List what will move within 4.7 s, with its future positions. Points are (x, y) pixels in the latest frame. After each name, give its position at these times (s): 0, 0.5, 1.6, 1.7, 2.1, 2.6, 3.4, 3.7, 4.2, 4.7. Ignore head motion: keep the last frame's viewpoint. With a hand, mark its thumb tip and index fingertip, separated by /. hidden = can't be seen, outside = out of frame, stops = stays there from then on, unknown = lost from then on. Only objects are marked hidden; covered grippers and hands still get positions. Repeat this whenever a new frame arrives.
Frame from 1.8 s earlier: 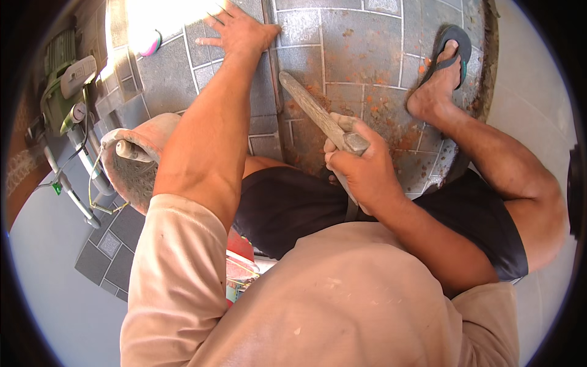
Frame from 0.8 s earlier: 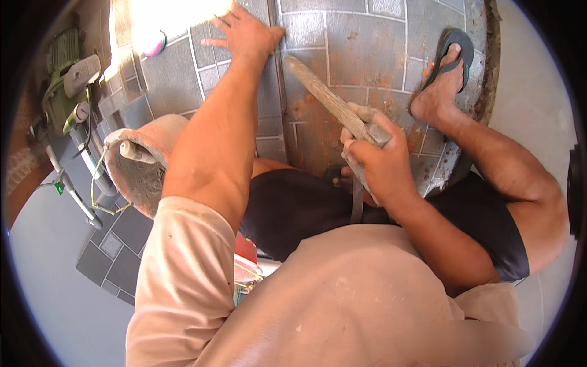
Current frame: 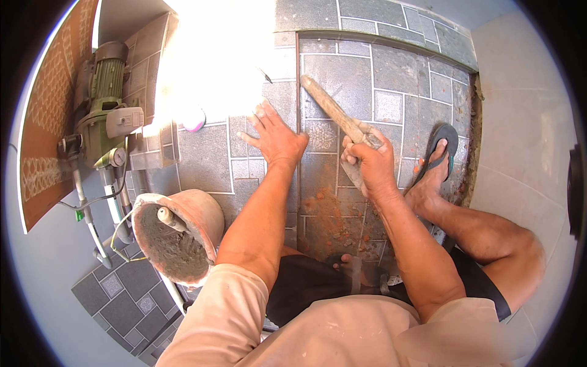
wooden-handled hatchet hammer: (338, 115) (347, 100) (342, 106) (350, 101) (339, 94) (346, 85) (352, 207) (339, 212) (348, 138) (339, 103)
right hand: (349, 147)/(350, 123) (353, 130)/(352, 109) (354, 132)/(353, 113) (355, 130)/(357, 111) (354, 123)/(352, 104) (351, 114)/(350, 97) (357, 234)/(357, 212) (349, 236)/(348, 214) (356, 169)/(356, 146) (351, 132)/(351, 112)

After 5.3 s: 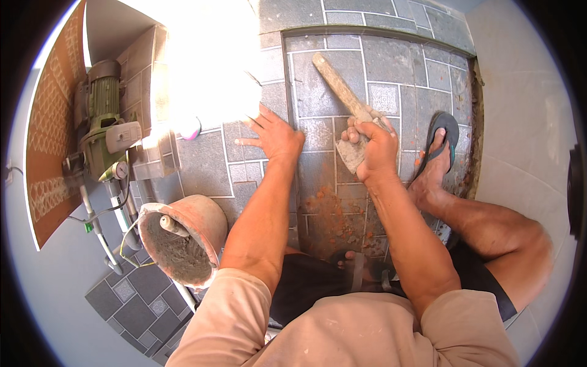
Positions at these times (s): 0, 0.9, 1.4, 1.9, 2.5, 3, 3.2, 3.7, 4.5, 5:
wooden-handled hatchet hammer: (345, 94) (333, 111) (345, 183) (338, 193) (327, 118) (350, 146) (341, 193) (336, 201) (344, 168) (342, 96)
left hand: (301, 132)/(256, 108) (301, 131)/(257, 107) (294, 113)/(255, 87) (294, 108)/(252, 81) (295, 113)/(255, 85) (294, 111)/(254, 84) (293, 111)/(253, 84) (292, 113)/(254, 86) stops
right hand: (358, 125)/(358, 108) (352, 141)/(348, 122) (354, 212)/(354, 186) (349, 226)/(349, 201) (344, 148)/(343, 125) (360, 174)/(361, 151) (352, 218)/(354, 196) (347, 228)/(347, 205) (356, 205)/(357, 177) (355, 126)/(354, 113)

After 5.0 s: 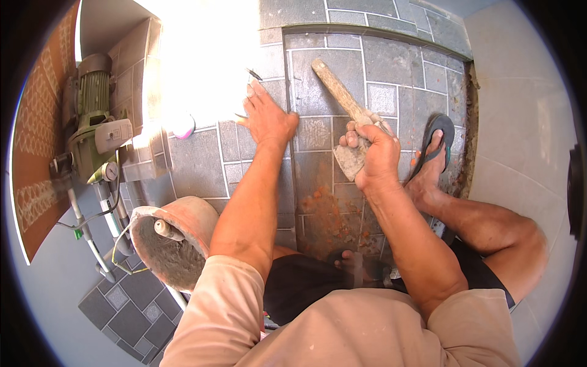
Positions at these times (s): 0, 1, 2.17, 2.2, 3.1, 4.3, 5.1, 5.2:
wooden-handled hatchet hammer: (345, 97) (345, 182) (334, 183) (334, 180) (352, 189) (363, 137) (360, 128) (360, 128)
left hand: (291, 116)/(252, 84) (287, 114)/(252, 85) (291, 109)/(251, 84) (292, 109)/(251, 84) (287, 115)/(245, 83) (268, 135)/(255, 115) stops
right hand: (358, 128)/(356, 114) (360, 210)/(359, 190) (351, 212)/(348, 190) (351, 212)/(348, 190) (379, 218)/(369, 198) (365, 195)/(371, 157) (305, 204)/(294, 190) (306, 211)/(294, 197)

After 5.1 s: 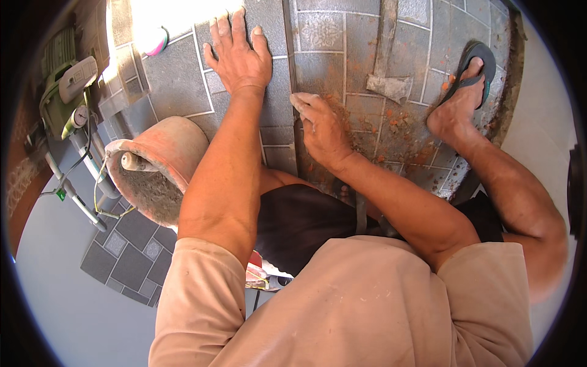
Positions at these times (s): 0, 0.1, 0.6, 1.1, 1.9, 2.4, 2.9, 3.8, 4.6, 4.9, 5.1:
wooden-handled hatchet hammer: (385, 44) (385, 44) (385, 44) (385, 44) (385, 44) (385, 44) (385, 44) (385, 44) (387, 35) (399, 23) outside
left hand: (260, 30)/(241, 9) (259, 29)/(240, 9) (250, 37)/(232, 18) (255, 40)/(236, 18) (254, 41)/(236, 18) (254, 39)/(234, 18) (253, 37)/(232, 17) (255, 37)/(237, 15) (258, 40)/(239, 16) (263, 33)/(242, 11) unknown
right hand: (308, 115)/(293, 97) (309, 123)/(293, 105) (287, 128)/(294, 122) outside outside outside outside (303, 64)/(288, 45) (379, 45)/(403, 23) (382, 33)/(410, 17) outside

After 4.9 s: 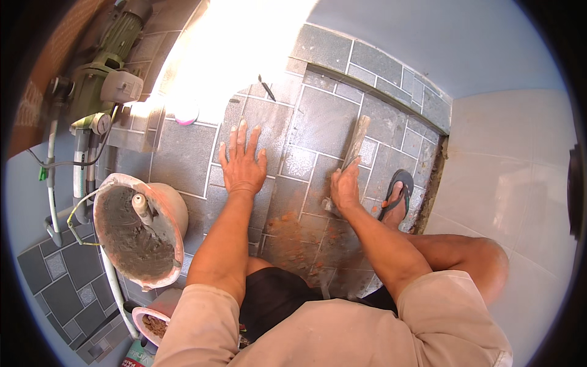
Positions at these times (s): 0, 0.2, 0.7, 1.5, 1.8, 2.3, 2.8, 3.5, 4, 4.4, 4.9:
wooden-handled hatchet hammer: (350, 161) (365, 122) (368, 125) (357, 126) (357, 126) (355, 119) (365, 96) (225, 120) (211, 153) (215, 170) (224, 157)
right hand: (338, 170)/(360, 158) (357, 136)/(376, 114) (389, 144)/(378, 118) (306, 86)/(303, 83) (316, 99)/(312, 80) (353, 112)/(352, 101) (371, 103)/(369, 88) (218, 120)/(197, 113) (208, 149)/(187, 142) (225, 155)/(215, 146) (225, 148)/(234, 133)

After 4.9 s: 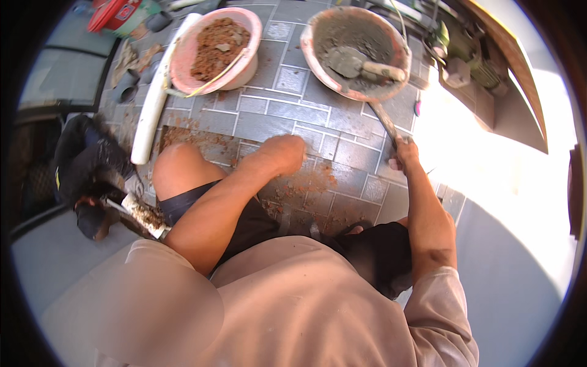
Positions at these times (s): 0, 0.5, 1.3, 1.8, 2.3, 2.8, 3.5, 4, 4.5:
wooden-handled hatchet hammer: (393, 134) (394, 132) (309, 168) (303, 94) (281, 119) (242, 138) (242, 138) (289, 116) (264, 144)
left hand: (296, 163)/(299, 151) (178, 201)/(164, 189) (180, 251)/(175, 246) (186, 249)/(192, 241) (237, 222)/(239, 226) (243, 222)/(245, 218) (237, 226)/(240, 226) stops
right hand: (395, 134)/(400, 139) (406, 129)/(397, 130) (310, 147)/(311, 142) (313, 84)/(316, 73) (299, 99)/(295, 79) (202, 133)/(195, 118) (270, 148)/(284, 141) (320, 101)/(336, 83) (310, 128)/(319, 117)

